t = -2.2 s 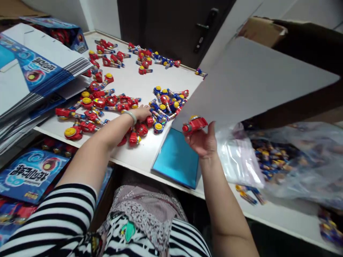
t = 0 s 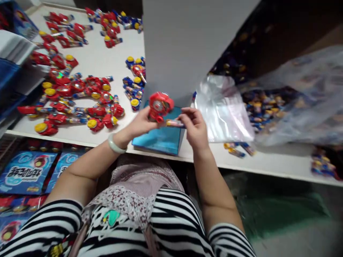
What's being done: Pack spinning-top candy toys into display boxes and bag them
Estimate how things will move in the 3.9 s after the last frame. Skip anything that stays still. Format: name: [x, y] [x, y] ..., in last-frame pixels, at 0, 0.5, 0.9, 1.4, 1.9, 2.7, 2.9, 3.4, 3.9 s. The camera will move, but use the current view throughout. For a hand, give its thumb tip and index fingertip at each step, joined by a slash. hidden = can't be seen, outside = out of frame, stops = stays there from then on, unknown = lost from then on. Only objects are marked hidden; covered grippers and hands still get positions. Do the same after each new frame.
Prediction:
small candy tube: [175, 124] [206, 147] [208, 145] stops
red spinning-top candy toy: [160, 107] [136, 110] [163, 101] [159, 94] [156, 94] [155, 96] [153, 96] stops
red spinning-top candy toy: [109, 120] [109, 120] [109, 120] [109, 120] [109, 120] [109, 120] [109, 120] [109, 120] [117, 114]
left hand: [166, 122]/[159, 114] [140, 123]/[138, 118] [142, 119]/[139, 108] [116, 117]/[115, 111] [116, 122]/[117, 114] [140, 135]/[139, 117] [140, 135]/[140, 117] [140, 134]/[139, 116] [121, 121]/[120, 108]
right hand: [185, 113]/[186, 107] [211, 132]/[209, 130] [158, 104]/[165, 87] [154, 99]/[156, 86] [154, 100]/[154, 86] [153, 101]/[153, 87] [151, 102]/[150, 88] [151, 103]/[151, 90] [115, 123]/[112, 103]

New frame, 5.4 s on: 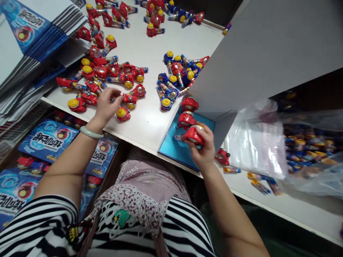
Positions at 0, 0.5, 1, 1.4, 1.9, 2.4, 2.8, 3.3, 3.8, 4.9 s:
red spinning-top candy toy: [193, 136] [182, 135] stops
red spinning-top candy toy: [123, 114] [124, 112] [206, 146] [187, 156] [177, 152] stops
blue spinning-top candy toy: hidden hidden hidden [163, 92] [164, 81] [206, 97] [220, 115] [205, 112] [208, 114] [208, 114]
blue spinning-top candy toy: [166, 103] [166, 103] [166, 103] [166, 103] [166, 103] [163, 109] [161, 113] [165, 85] [257, 122] [208, 127]
left hand: [124, 95]/[121, 93] [121, 114]/[128, 107] [161, 128]/[166, 122] [151, 111]/[152, 110] [162, 94]/[171, 87] [180, 105]/[187, 91] [155, 105]/[162, 104] [161, 100]/[162, 99] [191, 90]/[190, 87] [162, 92]/[158, 90]
right hand: [189, 139]/[200, 127] [182, 143]/[188, 127] [186, 150]/[204, 133] [181, 160]/[190, 151] [177, 160]/[177, 145] [201, 99]/[235, 62] [219, 116]/[224, 105] [202, 118]/[201, 104] [237, 129]/[259, 109] [210, 136]/[215, 125]

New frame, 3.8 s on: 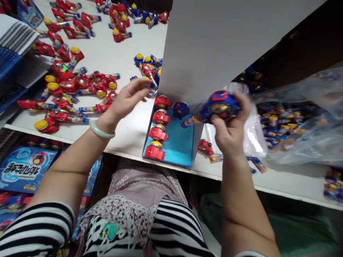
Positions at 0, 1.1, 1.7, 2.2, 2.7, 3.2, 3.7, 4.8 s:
blue spinning-top candy toy: [219, 107] [182, 120] [182, 122] [180, 121] stops
blue spinning-top candy toy: hidden [125, 85] [133, 69] [189, 99] [249, 110] [197, 114] [195, 113] [196, 111]
left hand: [151, 89]/[152, 86] [136, 95]/[133, 94] [116, 94]/[124, 90] [148, 125]/[156, 109] [172, 117]/[174, 98] [143, 97]/[144, 92] [151, 88]/[154, 78] [178, 124]/[183, 118]
right hand: [204, 118]/[217, 95] [185, 130]/[186, 118] [182, 129]/[181, 117] [188, 115]/[210, 85] [231, 115]/[255, 89] [194, 120]/[190, 109] [197, 120]/[197, 105] [195, 133]/[205, 121]

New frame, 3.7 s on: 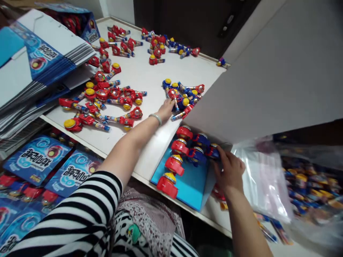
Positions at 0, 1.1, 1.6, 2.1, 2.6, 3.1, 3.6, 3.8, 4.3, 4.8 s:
blue spinning-top candy toy: hidden [220, 172] [214, 166] stops
blue spinning-top candy toy: hidden hidden hidden hidden [185, 101] [162, 107] [224, 123] [263, 181] [202, 182] [189, 172]
blue spinning-top candy toy: hidden hidden hidden hidden hidden hidden [152, 115] [156, 113] [142, 104] [137, 124]
red spinning-top candy toy: [173, 94] [173, 94] [157, 105] [156, 109] [144, 111] stops
left hand: [172, 111]/[177, 103] [195, 160]/[200, 155] [162, 107]/[164, 104] [160, 113]/[159, 105] [178, 111]/[177, 101] [164, 112]/[163, 107] [163, 100]/[167, 104] [161, 116]/[159, 103] [151, 110]/[146, 98] [145, 134]/[142, 106]
right hand: [214, 158]/[217, 144] [211, 174]/[226, 167] [225, 186]/[250, 173] [225, 183]/[222, 168] [215, 179]/[209, 169] [201, 170]/[194, 161] [199, 133]/[227, 104] [244, 182]/[282, 170] [194, 186]/[201, 179] [187, 182]/[188, 171]

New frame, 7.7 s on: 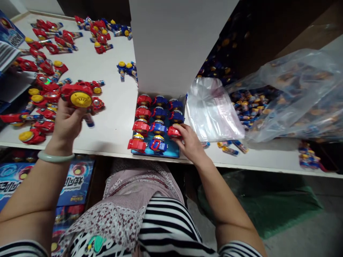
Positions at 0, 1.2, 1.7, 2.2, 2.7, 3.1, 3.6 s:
red spinning-top toy head: [191, 138] [191, 138] [191, 138] [192, 141] [212, 133] [210, 141] [202, 143]
small candy tube: [205, 145] [205, 145] [205, 145] [200, 148] [227, 150] [223, 157] [207, 163]
red spinning-top candy toy: [78, 96] [186, 148] [176, 150] stops
left hand: [91, 110]/[82, 98] [155, 144]/[157, 138] [145, 149]/[155, 142] [196, 142]/[201, 135] [219, 139]/[221, 132] [220, 152]/[220, 144] [210, 153]/[216, 143]
right hand: [174, 139]/[173, 126] [179, 156]/[188, 145] [199, 151]/[202, 137] [201, 151]/[200, 146] [226, 153]/[225, 145] [219, 162]/[216, 150] [210, 161]/[197, 161]

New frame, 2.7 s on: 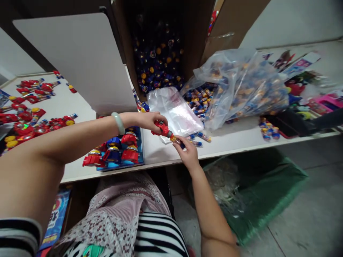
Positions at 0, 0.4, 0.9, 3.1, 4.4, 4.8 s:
blue display box with white-backed lid: [115, 125] [115, 125] [115, 125] [84, 124] [106, 130] [115, 131]
red spinning-top toy head: [161, 129] [145, 135] [137, 139] hidden hidden hidden
small candy tube: [176, 140] [158, 147] [146, 156] hidden hidden hidden
left hand: [161, 132]/[167, 127] [144, 141]/[150, 134] [136, 143]/[145, 134] [48, 100]/[74, 106] [84, 137]/[84, 124] [94, 146]/[97, 137]
right hand: [174, 142]/[174, 137] [157, 150]/[157, 142] [148, 152]/[147, 156] [121, 77]/[116, 93] [136, 132]/[126, 118] [139, 140]/[131, 129]

